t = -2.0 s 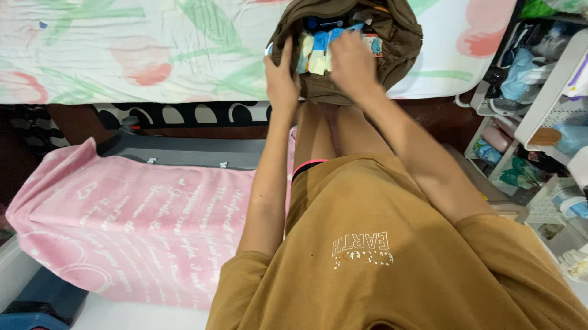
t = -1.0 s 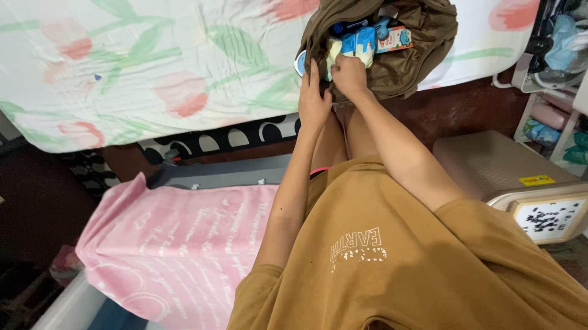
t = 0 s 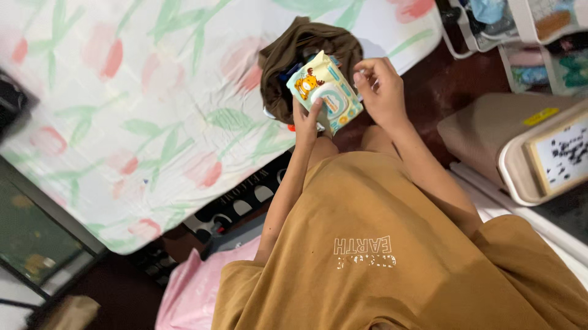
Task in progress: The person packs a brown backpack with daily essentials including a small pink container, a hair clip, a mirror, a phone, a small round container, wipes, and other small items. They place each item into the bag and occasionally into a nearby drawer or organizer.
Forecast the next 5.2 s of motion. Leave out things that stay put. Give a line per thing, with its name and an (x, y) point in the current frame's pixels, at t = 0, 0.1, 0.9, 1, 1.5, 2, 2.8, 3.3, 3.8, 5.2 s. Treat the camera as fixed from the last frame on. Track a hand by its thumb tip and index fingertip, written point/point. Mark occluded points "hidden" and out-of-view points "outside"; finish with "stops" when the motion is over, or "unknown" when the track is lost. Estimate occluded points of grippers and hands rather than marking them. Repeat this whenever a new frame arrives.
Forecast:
brown fabric bag: (303, 64) (303, 64) (303, 64) (303, 64) (303, 64) (315, 72) (316, 70) (308, 66) stops
yellow wipes pack with cartoon animal: (324, 93) (342, 91) (501, 84) (489, 80) (373, 87) (330, 71) (339, 71) stops
blue and cream wipes pack: (306, 81) (306, 81) (306, 81) (306, 81) (306, 81) (306, 81) (306, 72) (326, 52) (492, 73) (556, 17)
left hand: (320, 100)/(309, 85) (332, 95)/(327, 80) (477, 53)/(470, 51) (461, 58)/(453, 55) (368, 92)/(364, 88) (333, 104)/(326, 97) (305, 105)/(292, 98) (333, 85)/(311, 66) (466, 70)/(461, 62) (541, 16)/(556, 9)
right hand: (353, 79)/(358, 71) (369, 89)/(379, 66) (520, 94)/(516, 77) (511, 88)/(502, 74) (385, 96)/(381, 81) (330, 81)/(342, 64) (300, 86)/(301, 84) (321, 80)/(328, 79) (505, 80)/(512, 51) (532, 31)/(563, 6)

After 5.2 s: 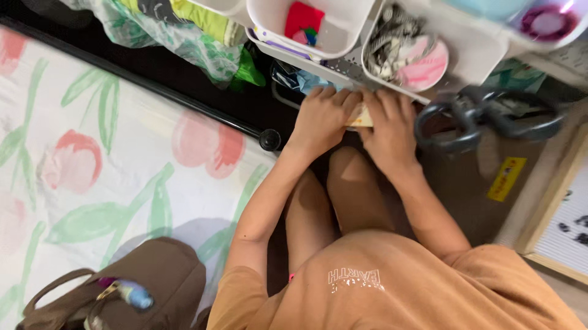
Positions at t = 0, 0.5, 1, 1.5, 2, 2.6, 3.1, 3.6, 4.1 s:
blue and cream wipes pack: (360, 114) (358, 74) (355, 37) (353, 1) (351, 27) hidden hidden (374, 27) (374, 27)
left hand: (348, 113)/(357, 96) (352, 55)/(342, 31) (361, 52)/(360, 13) (356, 53)/(354, 16) (332, 30)/(339, 4) (332, 31)/(334, 7) (335, 31)/(339, 10) (275, 152)/(275, 137) (187, 314)/(179, 316)
right hand: (360, 127)/(364, 88) (383, 62)/(392, 50) (393, 22)/(401, 8) (397, 13)/outside (385, 17)/outside (365, 39)/(368, 23) (369, 50)/(372, 34) (292, 148)/(277, 131) (192, 281)/(151, 295)

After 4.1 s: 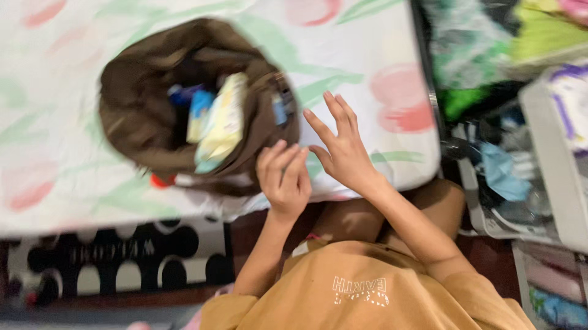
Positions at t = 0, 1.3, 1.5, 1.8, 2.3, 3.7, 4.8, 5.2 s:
brown fabric bag: (198, 105) (198, 105) (198, 105) (227, 101) (231, 98) (221, 108) stops
blue and cream wipes pack: (199, 116) (199, 116) (199, 116) (195, 127) (209, 123) (404, 126) outside outside
left hand: (299, 157)/(304, 150) (177, 133)/(177, 122) (201, 128)/(184, 128) (189, 138)/(168, 120) (202, 150)/(158, 120) (384, 109)/(415, 109) outside outside
right hand: (313, 146)/(306, 113) (232, 116)/(222, 112) (221, 132)/(221, 126) (196, 119)/(183, 120) (208, 123)/(199, 122) (466, 72)/(476, 68) outside outside

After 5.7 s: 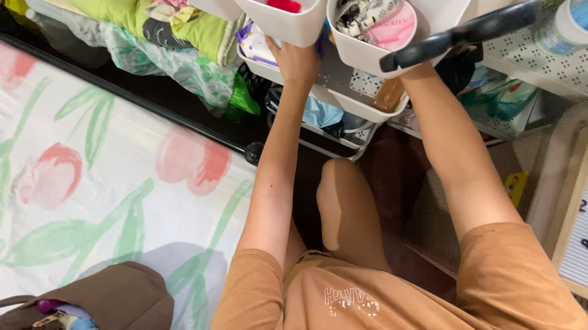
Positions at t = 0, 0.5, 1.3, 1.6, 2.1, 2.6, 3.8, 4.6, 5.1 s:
brown fabric bag: (101, 301) (101, 301) (101, 301) (101, 301) (101, 301) (101, 301) outside outside outside
left hand: (308, 46)/(310, 22) (309, 45)/(307, 27) (337, 90)/(328, 90) (335, 118)/(336, 96) (228, 234)/(233, 222) outside outside outside unknown
right hand: (360, 35)/(363, 16) (348, 44)/(347, 29) (351, 83)/(349, 73) (345, 99)/(350, 90) (345, 241)/(326, 199) outside outside outside unknown

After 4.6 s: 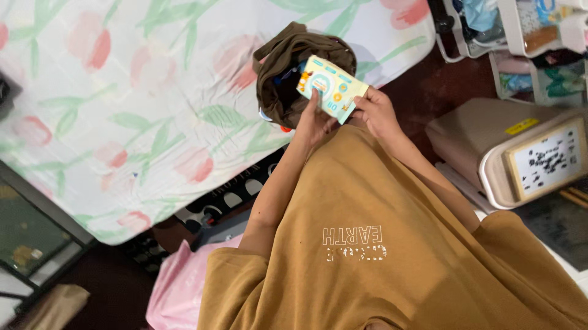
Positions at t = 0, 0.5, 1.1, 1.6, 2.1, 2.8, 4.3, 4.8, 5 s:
yellow wipes pack with cartoon animal: (332, 89) (378, 83) (483, 112) (525, 57) (528, 28) hidden hidden hidden hidden
left hand: (314, 93)/(327, 93) (376, 90)/(368, 70) (468, 101)/(459, 93) (499, 52)/(493, 55) (514, 25)/(512, 18) (501, 25)/(515, 13) (484, 65)/(500, 50) (459, 97)/(462, 100) (439, 88)/(448, 80)
right hand: (357, 98)/(352, 92) (418, 112)/(404, 107) (494, 122)/(502, 108) (535, 74)/(554, 55) (545, 42)/(569, 22) (539, 32)/(554, 19) (501, 84)/(520, 58) (472, 103)/(469, 89) (473, 99)/(469, 88)

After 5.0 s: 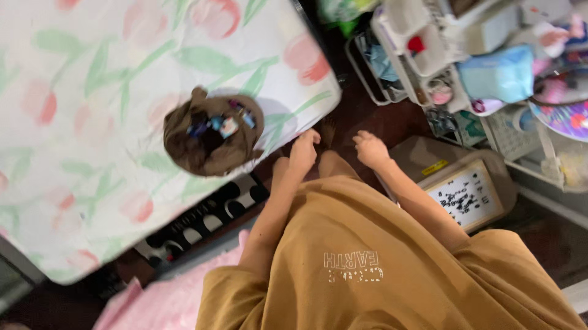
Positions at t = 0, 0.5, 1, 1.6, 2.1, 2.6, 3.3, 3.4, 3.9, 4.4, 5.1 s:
brown fabric bag: (213, 134) (213, 134) (218, 131) (195, 143) stops
small clear bottle with pink cap: hidden hidden hidden hidden hidden (152, 160) (150, 156) (150, 155) (147, 152) (236, 138) (394, 98)
left hand: (309, 142)/(314, 136) (206, 160)/(199, 151) (184, 161)/(178, 148) (160, 180)/(152, 166) (146, 162)/(144, 150) (145, 166)/(141, 151) (149, 167)/(144, 152) (150, 168)/(140, 153) (168, 164)/(130, 143) (251, 143)/(235, 123) (374, 122)/(383, 78)
right hand: (357, 148)/(353, 138) (260, 137)/(254, 131) (233, 129)/(227, 120) (213, 133)/(200, 121) (179, 144)/(171, 141) (182, 155)/(173, 153) (179, 160)/(179, 158) (172, 160)/(171, 156) (160, 150)/(155, 142) (239, 143)/(235, 124) (400, 106)/(425, 82)

